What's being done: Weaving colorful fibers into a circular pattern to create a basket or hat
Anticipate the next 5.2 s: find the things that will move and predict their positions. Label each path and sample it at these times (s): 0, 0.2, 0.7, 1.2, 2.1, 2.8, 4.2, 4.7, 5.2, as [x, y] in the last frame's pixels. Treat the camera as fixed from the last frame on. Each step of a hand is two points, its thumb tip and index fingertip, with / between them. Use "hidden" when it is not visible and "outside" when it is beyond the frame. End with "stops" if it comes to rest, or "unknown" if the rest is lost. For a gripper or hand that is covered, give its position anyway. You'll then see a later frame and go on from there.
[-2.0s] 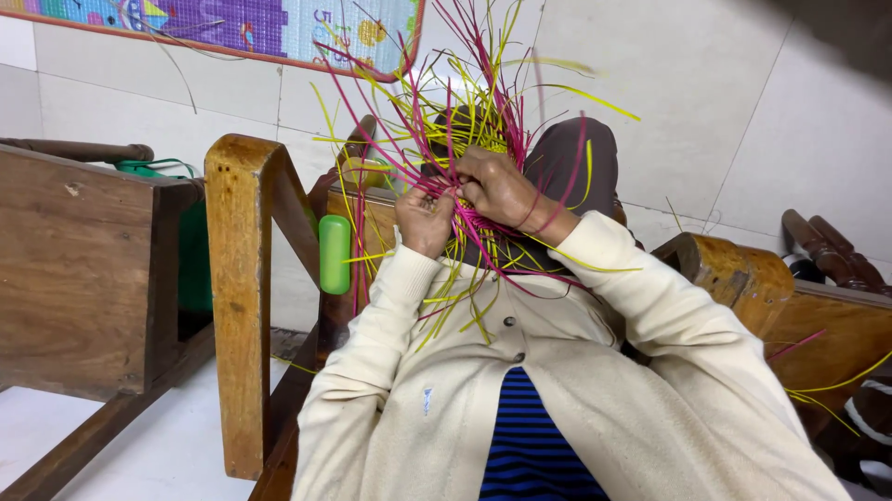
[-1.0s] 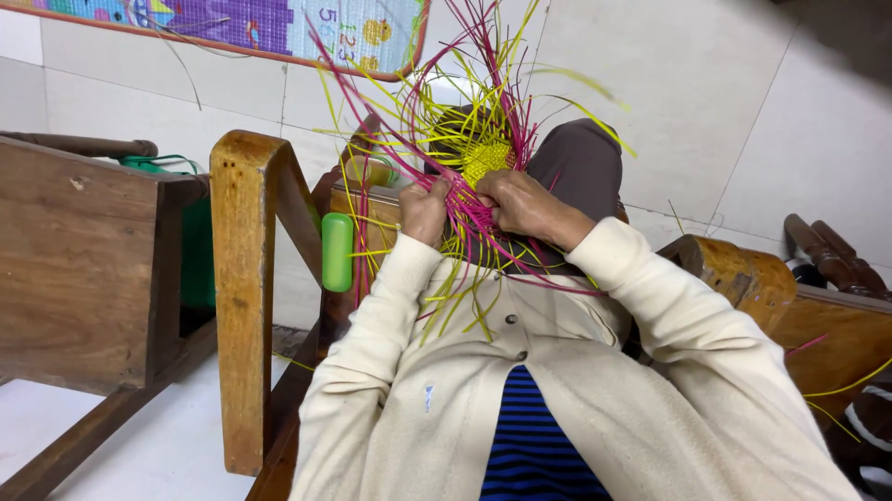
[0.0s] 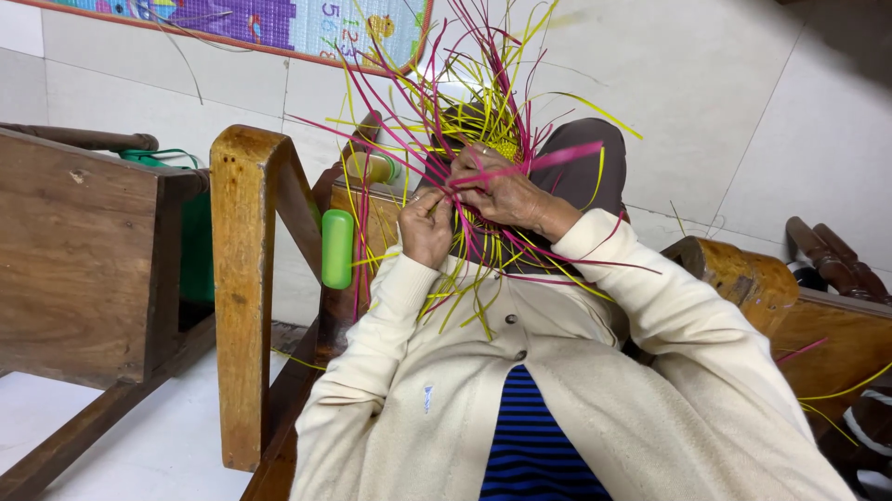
left hand: [445, 200]/[453, 195] [452, 197]/[457, 193] [451, 194]/[459, 194] [453, 196]/[462, 188] [447, 191]/[457, 186] [456, 178]/[456, 191] [445, 194]/[430, 184] [462, 178]/[461, 184] [455, 183]/[459, 193]
right hand: [454, 192]/[444, 191] [468, 202]/[462, 204] [461, 186]/[459, 188] [453, 185]/[453, 183] [484, 212]/[485, 214] [459, 241]/[476, 220] [460, 236]/[475, 218] [478, 178]/[481, 172] [440, 156]/[443, 159]

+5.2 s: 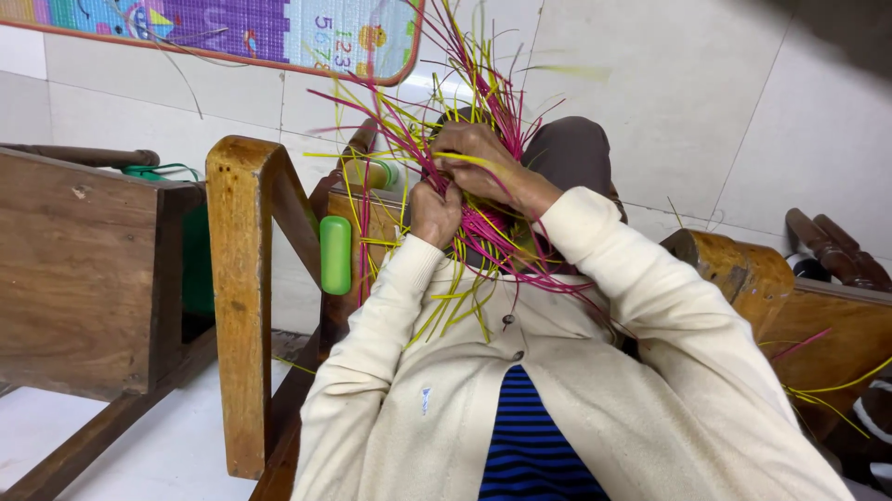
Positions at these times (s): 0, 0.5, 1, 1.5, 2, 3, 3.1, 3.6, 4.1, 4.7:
left hand: [448, 188]/[452, 197] [453, 195]/[456, 203] [456, 189]/[459, 192] [452, 180]/[452, 180] [444, 183]/[440, 186] [430, 191]/[431, 200] [442, 192]/[442, 202] [443, 201]/[442, 216] [444, 181]/[448, 190] [448, 188]/[445, 196]
right hand: [432, 162]/[435, 165] [480, 180]/[474, 179] [471, 190]/[464, 181] [461, 183]/[449, 172] [423, 212]/[421, 214] [419, 247]/[416, 246] [452, 199]/[446, 196] [472, 197]/[474, 188] [479, 187]/[473, 173] [440, 166]/[436, 172]

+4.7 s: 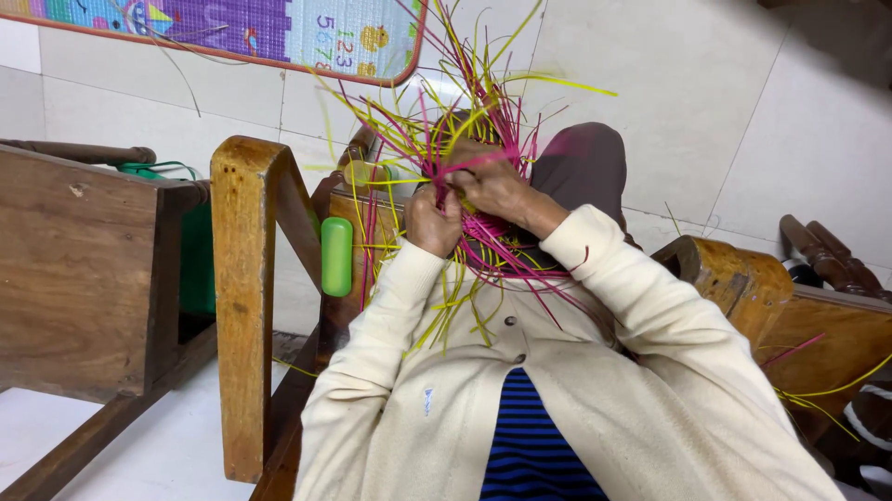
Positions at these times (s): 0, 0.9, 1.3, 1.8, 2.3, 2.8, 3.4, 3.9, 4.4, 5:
left hand: [451, 191]/[447, 199] [451, 187]/[456, 193] [452, 184]/[453, 196] [452, 184]/[455, 194] [433, 204]/[433, 206] [429, 205]/[427, 217] [453, 194]/[436, 197] [441, 211]/[440, 212] [441, 208]/[442, 207] [439, 210]/[437, 224]
right hand: [444, 170]/[440, 176] [469, 197]/[472, 204] [445, 166]/[446, 172] [466, 198]/[466, 197] [464, 199]/[460, 193] [447, 187]/[442, 181] [469, 192]/[470, 165] [461, 217]/[457, 213] [463, 214]/[459, 204] [443, 202]/[431, 191]

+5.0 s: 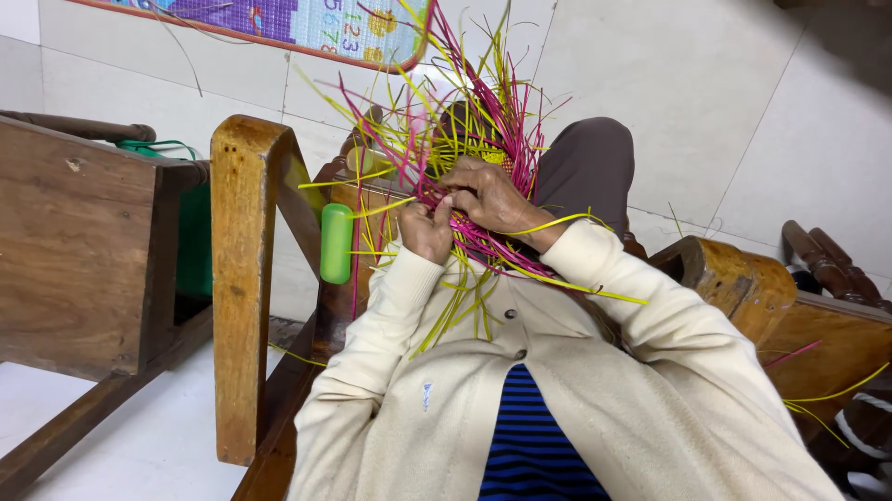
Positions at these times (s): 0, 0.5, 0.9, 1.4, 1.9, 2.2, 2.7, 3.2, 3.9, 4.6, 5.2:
left hand: [443, 203]/[441, 216] [445, 197]/[454, 201] [444, 199]/[444, 204] [443, 197]/[449, 203] [464, 183]/[456, 181] [461, 184]/[454, 182] [463, 184]/[458, 179] [461, 179]/[460, 171] [447, 186]/[453, 187] [451, 181]/[460, 185] [448, 187]/[455, 193]
right hand: [448, 195]/[436, 183] [457, 198]/[451, 199] [444, 175]/[440, 177] [460, 208]/[455, 188] [485, 234]/[481, 240] [471, 185]/[463, 176] [466, 181]/[456, 169] [470, 178]/[467, 176] [478, 183]/[469, 169] [471, 192]/[457, 191] [468, 175]/[464, 178]

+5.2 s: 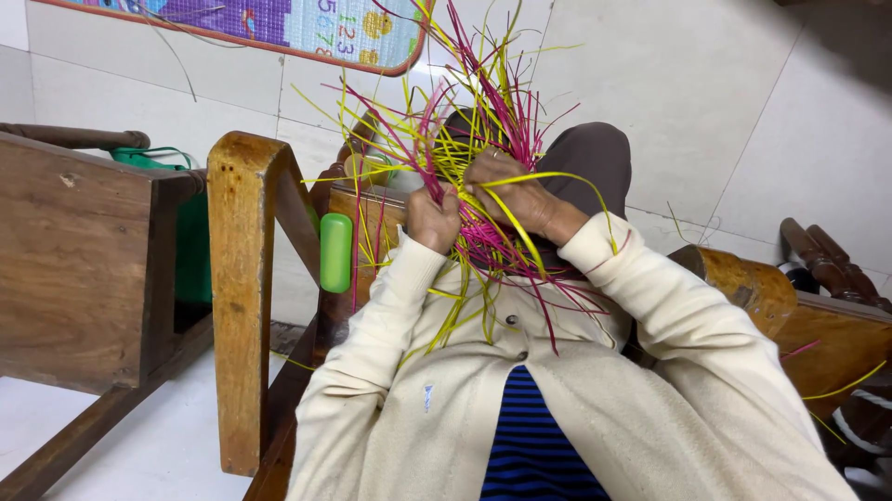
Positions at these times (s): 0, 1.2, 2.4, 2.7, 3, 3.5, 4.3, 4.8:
left hand: [448, 194]/[455, 200] [467, 203]/[464, 198] [472, 190]/[460, 185] [467, 187]/[460, 178] [467, 191]/[470, 187] [473, 180]/[458, 185] [453, 197]/[461, 192] [442, 207]/[445, 214]
right hand: [468, 185]/[464, 188] [467, 168]/[459, 181] [488, 253]/[488, 252] [486, 196]/[480, 199] [475, 183]/[464, 173] [408, 297]/[407, 295] [461, 180]/[447, 126] [464, 183]/[471, 159]

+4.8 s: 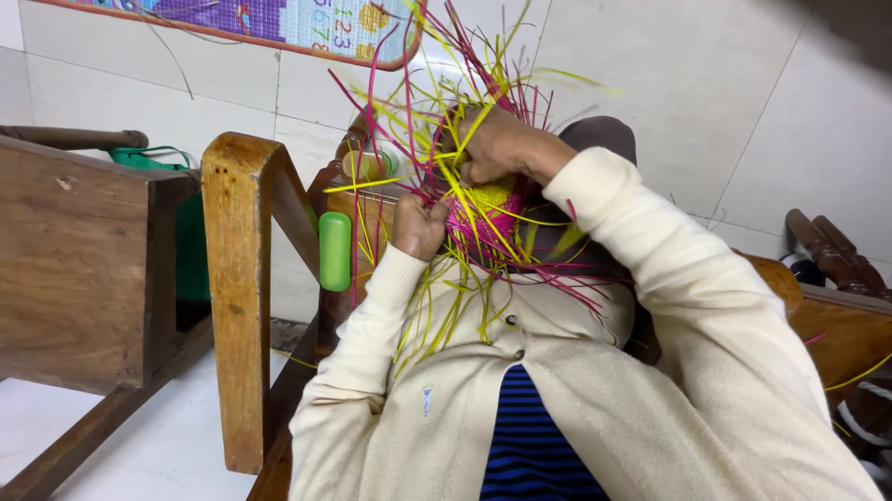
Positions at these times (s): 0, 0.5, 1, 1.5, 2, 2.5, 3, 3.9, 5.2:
pink and yellow woven fiber piece: [478, 205] [482, 207] [480, 206] [483, 203] [481, 206] [484, 198] [486, 185] [477, 197] [479, 201]
left hand: [443, 207]/[445, 214] [435, 212]/[428, 223] [434, 216]/[435, 232] [426, 214]/[428, 232] [429, 218]/[429, 238] [427, 220]/[414, 203] [461, 176]/[457, 167] [447, 197]/[460, 190] [455, 197]/[464, 199]
right hand: [464, 183]/[472, 158] [461, 201]/[465, 176] [462, 194]/[459, 168] [467, 190]/[452, 164] [464, 196]/[458, 184] [485, 163]/[485, 112] [487, 206]/[480, 205] [470, 206]/[473, 208] [456, 183]/[451, 177]

